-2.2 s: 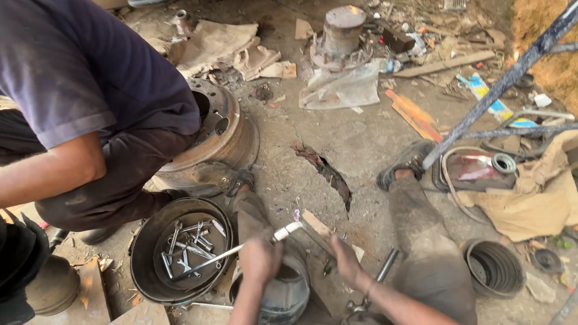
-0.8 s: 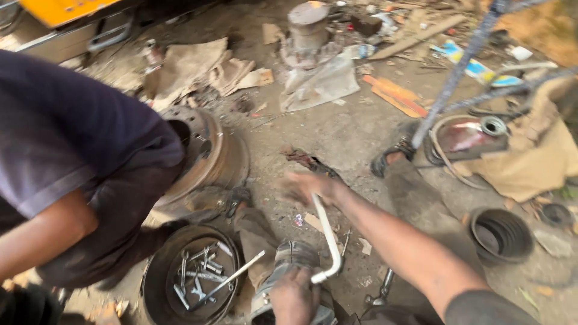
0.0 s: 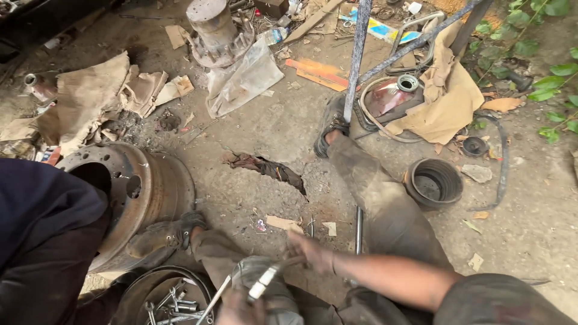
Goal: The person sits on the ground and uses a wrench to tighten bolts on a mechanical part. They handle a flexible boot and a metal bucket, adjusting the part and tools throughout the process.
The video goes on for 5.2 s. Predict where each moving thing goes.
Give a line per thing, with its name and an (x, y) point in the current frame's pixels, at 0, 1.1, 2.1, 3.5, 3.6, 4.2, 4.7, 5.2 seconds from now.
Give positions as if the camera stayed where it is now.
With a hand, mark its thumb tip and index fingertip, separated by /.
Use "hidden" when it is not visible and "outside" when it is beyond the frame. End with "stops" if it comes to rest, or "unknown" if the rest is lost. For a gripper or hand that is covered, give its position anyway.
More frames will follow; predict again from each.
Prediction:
L-shaped socket wrench: (282, 265) (291, 267) (291, 248) (260, 242) (268, 242) (256, 249) (265, 246) (264, 242)
black funnel-shaped duct: (269, 293) (276, 323) (275, 318) (253, 306) (250, 312) (253, 316) stops
metal hose clamp ring: hidden (267, 304) (265, 295) (245, 277) (247, 282) (244, 291) (252, 287) (249, 284)
left hand: (260, 296)/(246, 279) (272, 304)/(261, 298) (266, 284)/(263, 282) (235, 260)/(233, 265) (236, 265)/(233, 273) (243, 278)/(232, 270) (241, 290)/(227, 289) (223, 292)/(222, 287)
right hand: (287, 228)/(280, 255) (276, 212)/(267, 235) (307, 221)/(296, 240) (295, 277)/(287, 245) (293, 264)/(299, 260) (286, 270)/(285, 262) (289, 268)/(290, 263) (289, 259)/(292, 261)

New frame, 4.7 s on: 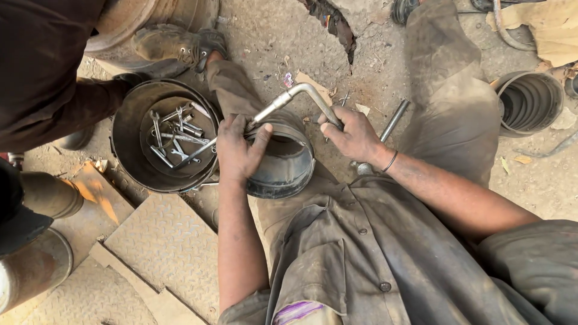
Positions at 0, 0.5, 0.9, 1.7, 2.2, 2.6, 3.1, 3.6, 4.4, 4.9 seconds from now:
L-shaped socket wrench: (312, 92) (312, 87) (317, 89) (336, 81) (344, 82) (319, 100) (367, 82) (325, 121) (374, 128) (374, 128)
black funnel-shaped duct: (278, 161) (276, 158) (277, 157) (285, 155) (286, 157) (282, 163) (262, 164) (261, 166) (274, 171) (278, 176)
metal hose clamp ring: (280, 131) (276, 127) (278, 124) (277, 122) (279, 128) (280, 132) (261, 145) (263, 147) (266, 147) (262, 144)
left hand: (269, 128)/(252, 122) (249, 123)/(247, 119) (260, 122)/(255, 110) (282, 110)/(253, 114) (290, 109)/(260, 110) (276, 123)/(248, 128) (232, 140)/(217, 158) (232, 153)/(218, 157) (254, 154)/(236, 157) (270, 154)/(244, 160)
right hand: (324, 128)/(325, 123) (328, 118)/(327, 122) (329, 125)/(323, 123) (337, 116)/(336, 122) (342, 125)/(340, 125) (324, 143)/(324, 142) (352, 95)/(352, 107) (320, 148)/(324, 151) (284, 146)/(282, 138) (286, 148)/(270, 130)

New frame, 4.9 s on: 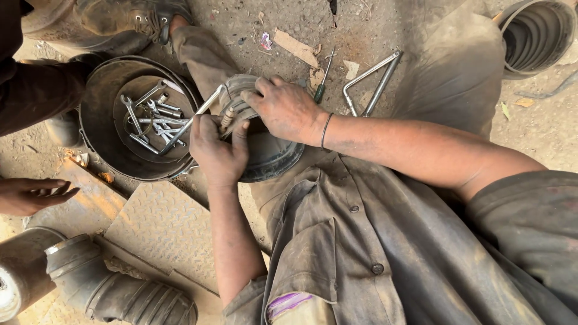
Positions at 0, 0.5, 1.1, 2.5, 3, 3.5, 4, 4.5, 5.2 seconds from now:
black funnel-shaped duct: (262, 143) (256, 138) (270, 135) (244, 133) (330, 123) (371, 143) (328, 124) (316, 121) (299, 102)
metal hose clamp ring: (239, 108) (211, 106) (219, 122) (200, 105) (332, 106) (385, 120) (513, 59) (523, 25) (452, 137)
ribbed flexible rubber boot: (535, 36) (535, 36) (535, 36) (535, 36) (535, 36) (535, 36) (535, 36) (535, 36) (511, 42)
left hand: (249, 119)/(222, 129) (227, 126)/(200, 132) (196, 102)/(208, 106) (198, 88)/(204, 84) (281, 84)/(291, 80) (354, 84)/(374, 88) (277, 76)/(298, 89) (261, 112)/(274, 92) (259, 103)/(252, 92)
right hand: (267, 110)/(247, 92) (235, 105)/(239, 102) (223, 119)/(226, 118) (214, 98)/(222, 90) (322, 75)/(322, 70) (384, 105)/(405, 92) (552, 63)/(558, 75) (536, 65)/(525, 79) (492, 37)/(487, 42)

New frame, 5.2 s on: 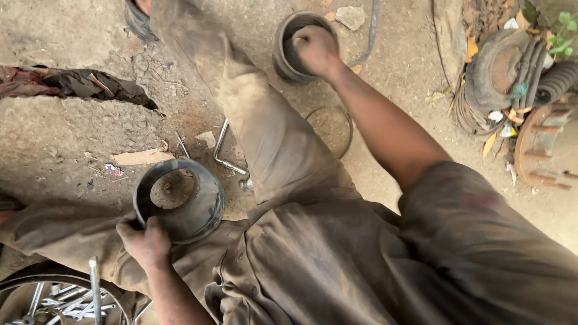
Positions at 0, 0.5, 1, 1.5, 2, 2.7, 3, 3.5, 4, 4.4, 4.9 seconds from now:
black funnel-shaped duct: (180, 202) (175, 199) (159, 211) stops
ribbed flexible rubber boot: (303, 47) (309, 48) (316, 45) (238, 123) (228, 129) (224, 130) (222, 130) (218, 133) (216, 126) (216, 122) (206, 148)
left hand: (150, 221)/(136, 216) (160, 220)/(143, 225) (147, 218)/(126, 220) (203, 149)/(130, 127) (179, 135)/(150, 133) (184, 141)/(163, 135) (199, 149)/(174, 137) (185, 135)/(146, 127) (177, 123)/(138, 117) (174, 120)/(134, 110) (151, 126)/(125, 120)
right hand: (294, 41)/(295, 44) (291, 43)/(289, 49) (326, 27)/(311, 26) (243, 89)/(224, 92) (257, 96)/(236, 95) (258, 88)/(234, 87) (258, 96)/(235, 91) (224, 106)/(198, 104) (225, 77)/(203, 78) (232, 75)/(209, 78) (253, 160)/(239, 155)

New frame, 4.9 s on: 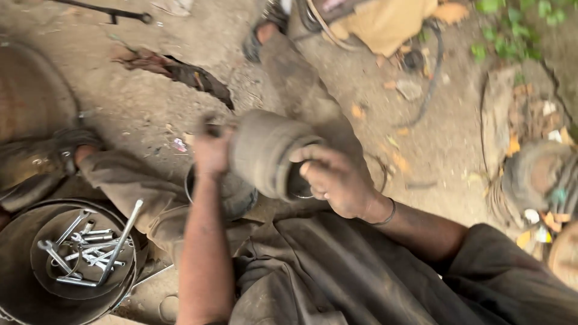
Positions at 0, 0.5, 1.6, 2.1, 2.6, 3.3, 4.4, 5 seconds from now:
black funnel-shaped duct: (230, 194) (230, 194) (230, 194) (230, 194) (230, 194) (230, 194) (187, 154) (200, 158)
ribbed flexible rubber boot: (274, 153) (221, 155) (164, 176) (214, 146) (189, 174) (244, 109) (389, 58) (451, 165)
left hand: (234, 126)/(215, 117) (168, 134)/(161, 139) (119, 186)/(121, 182) (152, 139)/(159, 141) (108, 171)/(128, 162) (195, 155)/(190, 158) (174, 175)/(164, 172) (186, 161)/(180, 161)
right hand: (311, 171)/(301, 165) (295, 216)/(287, 206) (388, 104)/(386, 100) (322, 174)/(313, 166) (271, 190)/(264, 176) (271, 99)/(275, 91) (442, 65)/(443, 59) (423, 165)/(424, 164)

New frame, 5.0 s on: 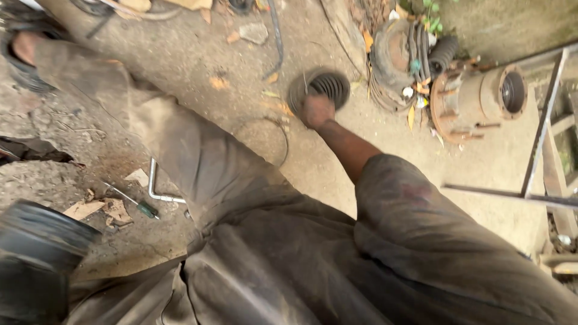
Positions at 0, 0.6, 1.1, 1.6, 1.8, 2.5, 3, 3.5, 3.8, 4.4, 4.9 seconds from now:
black funnel-shaped duct: (38, 257) (105, 173) (136, 185) (407, 20) (408, 60) (369, 107) hidden hidden hidden hidden hidden
left hand: (28, 266)/(26, 269) (59, 246)/(60, 242) (148, 235)/(133, 228) (74, 259)/(74, 256) (71, 292)/(71, 288) (78, 300)/(71, 298) outside outside outside outside outside
right hand: (301, 105)/(301, 103) (177, 152)/(165, 83) (201, 227)/(169, 185) (383, 15)/(396, 14) (380, 64)/(388, 67) (337, 72)/(339, 63) (130, 190)/(124, 180) (139, 193)/(135, 181) (124, 198)/(122, 188) (136, 202)/(128, 190) (145, 206)/(139, 195)

